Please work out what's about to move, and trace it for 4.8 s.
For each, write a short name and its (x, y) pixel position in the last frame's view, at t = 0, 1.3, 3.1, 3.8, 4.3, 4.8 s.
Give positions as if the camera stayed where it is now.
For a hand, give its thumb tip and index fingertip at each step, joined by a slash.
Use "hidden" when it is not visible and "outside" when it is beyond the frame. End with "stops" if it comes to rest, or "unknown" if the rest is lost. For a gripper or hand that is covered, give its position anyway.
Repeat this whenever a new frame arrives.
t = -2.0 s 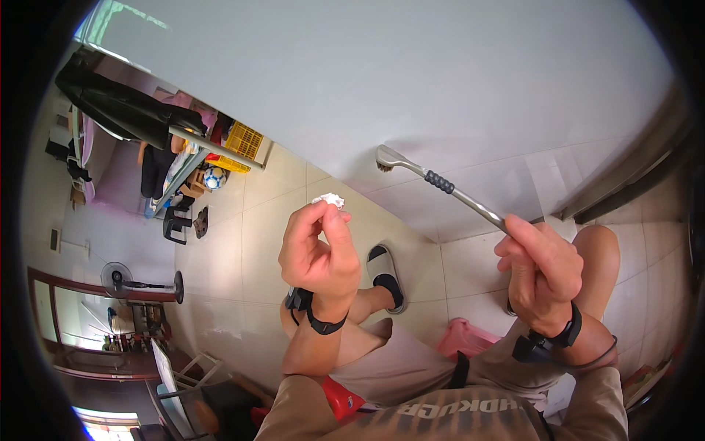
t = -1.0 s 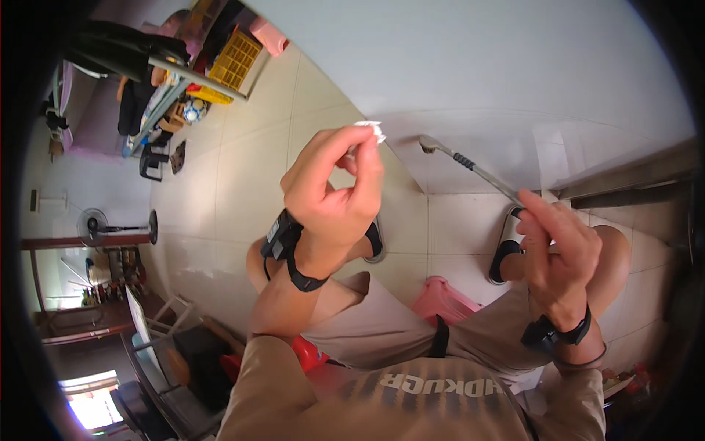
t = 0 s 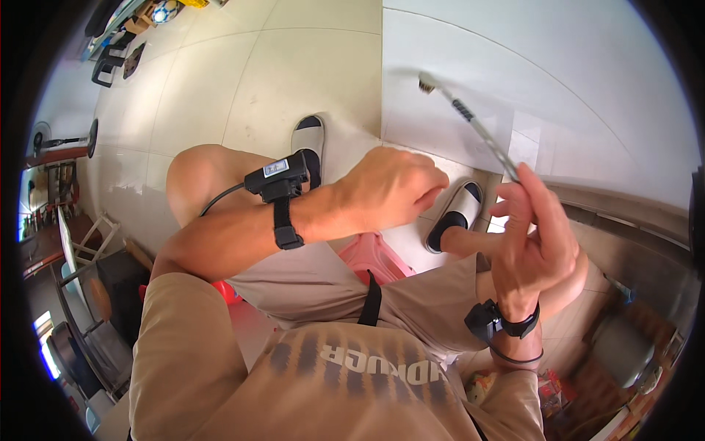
long-handled grey scrub brush: (481, 131) (552, 133) (552, 139) (541, 136) (529, 146) (596, 152)
left hand: (432, 192)/(439, 186) (419, 234)/(418, 234) (424, 102)/(429, 97) (427, 123)/(435, 121) (423, 121)/(433, 117) (430, 124)/(439, 123)
right hand: (521, 194)/(526, 172) (563, 204)/(566, 180) (575, 192)/(577, 175) (575, 192)/(577, 179) (567, 194)/(568, 177) (611, 223)/(609, 207)

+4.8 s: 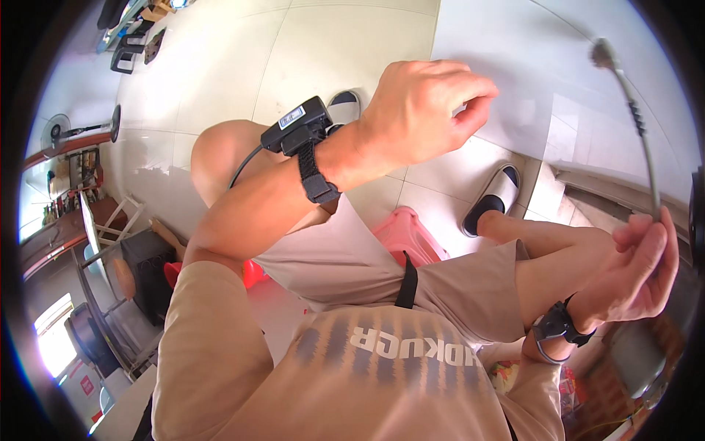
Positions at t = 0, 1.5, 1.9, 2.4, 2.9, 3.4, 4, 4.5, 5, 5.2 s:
long-handled grey scrub brush: (645, 143) (596, 131) (571, 129) (592, 122) (606, 142) (583, 129) (582, 140) (602, 139) (560, 122) (571, 112)
crumpled white tissue: (460, 108) hidden (484, 225) (498, 222) (508, 133) (472, 51) (452, 52) (450, 55) (441, 35) (416, 72)
left hand: (479, 98)/(490, 97) (466, 243)/(472, 237) (464, 235)/(475, 231) (475, 235)/(491, 230) (483, 145)/(503, 145) (463, 70)/(481, 67) (444, 63)/(459, 57) (444, 67)/(453, 59) (436, 44)/(442, 33) (434, 71)/(435, 64)
right hand: (657, 221)/(655, 203) (619, 189)/(624, 169) (611, 180)/(615, 163) (629, 196)/(636, 182) (628, 190)/(636, 175) (615, 192)/(626, 184) (604, 185)/(619, 183) (609, 191)/(624, 193) (571, 172)/(591, 167) (584, 177)/(604, 173)

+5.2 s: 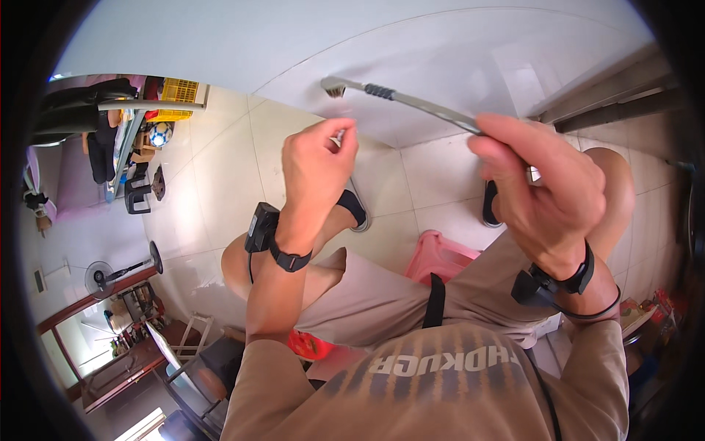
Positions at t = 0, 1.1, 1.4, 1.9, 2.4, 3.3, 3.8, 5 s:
long-handled grey scrub brush: (416, 103) (488, 93) (468, 106) (477, 96) (433, 134) (407, 138) (427, 110) (452, 96)
crumpled white tissue: (337, 138) (358, 122) (359, 123) (350, 119) (352, 117) (345, 104) hidden hidden
left hand: (348, 128)/(347, 121) (359, 130)/(361, 123) (358, 130)/(361, 124) (351, 126)/(351, 118) (350, 125)/(351, 117) (347, 120)/(346, 110) (367, 132)/(369, 127) (372, 135)/(376, 135)
right hand: (476, 141)/(487, 122) (557, 117)/(558, 102) (516, 125)/(518, 109) (527, 124)/(526, 107) (462, 146)/(464, 131) (432, 149)/(431, 140) (471, 138)/(468, 124) (496, 110)/(495, 96)

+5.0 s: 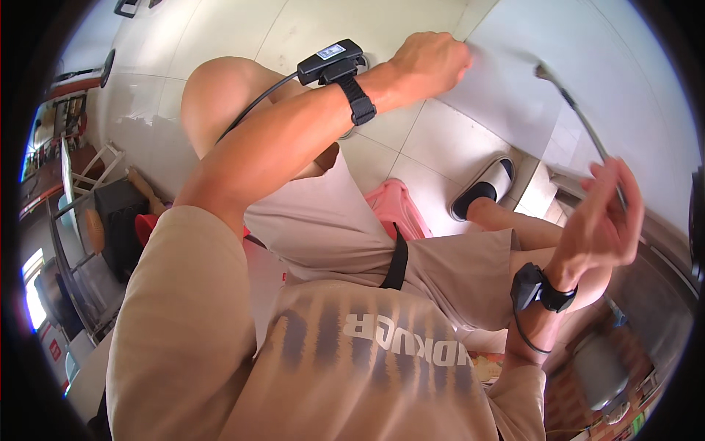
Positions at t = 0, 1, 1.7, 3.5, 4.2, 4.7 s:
long-handled grey scrub brush: (583, 119) (571, 112) (560, 116) (515, 162) (587, 123) hidden
crumpled white tissue: hidden hidden hidden (262, 177) (397, 192) (363, 124)
left hand: (453, 67)/(454, 69) outside outside (250, 186)/(254, 170) (390, 191)/(395, 182) (358, 124)/(361, 115)
right hand: (603, 161)/(610, 154) (604, 162)/(613, 159) (592, 156)/(597, 149) (553, 139)/(595, 100) (592, 201)/(590, 182) unknown

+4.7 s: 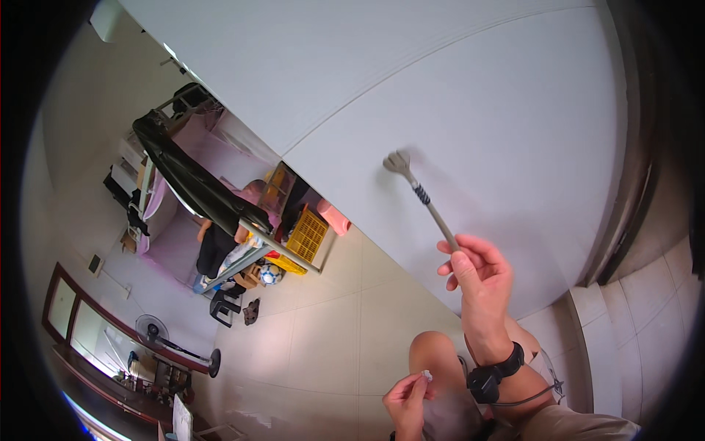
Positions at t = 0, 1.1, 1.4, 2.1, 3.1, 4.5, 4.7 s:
long-handled grey scrub brush: (432, 209) (478, 247) (481, 249) (488, 243) (473, 198) (466, 184) (474, 225)
crumpled white tissue: (426, 376) (365, 143) (378, 160) (444, 284) (456, 284) (323, 148) (382, 222)
left hand: (423, 377)/(424, 373) (363, 151)/(351, 133) (376, 166)/(371, 156) (442, 286)/(438, 282) (455, 289)/(449, 283) (329, 160)/(330, 158) (395, 222)/(390, 220)
right hand: (456, 254)/(456, 239) (490, 268)/(489, 259) (493, 268)/(489, 261) (495, 271)/(487, 262) (483, 248)/(476, 243) (491, 237)/(482, 225) (489, 269)/(481, 258)

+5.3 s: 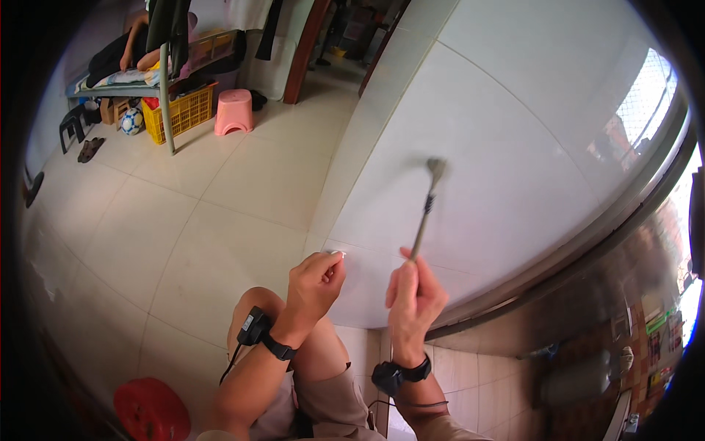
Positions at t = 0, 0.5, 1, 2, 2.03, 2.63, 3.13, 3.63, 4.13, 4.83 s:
long-handled grey scrub brush: (424, 220) (479, 184) (410, 269) (542, 207) (541, 209) (445, 260) (449, 255) (466, 217) (383, 278) (385, 242)
crumpled white tissue: (338, 254) (342, 252) (351, 266) (349, 274) (348, 274) (466, 150) (454, 187) (470, 118) (382, 198) (361, 182)
left hand: (341, 260)/(342, 255) (340, 261)/(342, 255) (349, 269)/(350, 264) (341, 274)/(346, 267) (338, 274)/(343, 267) (465, 152)/(462, 147) (455, 196)/(450, 193) (465, 128)/(461, 129) (385, 206)/(386, 206) (366, 189)/(370, 184)
right hand: (411, 264)/(404, 250) (454, 236)/(444, 220) (398, 297)/(391, 286) (505, 240)/(496, 225) (506, 242)/(497, 227) (430, 290)/(425, 278) (432, 285)/(425, 273) (448, 260)/(440, 248) (377, 307)/(373, 297) (377, 277)/(370, 266)

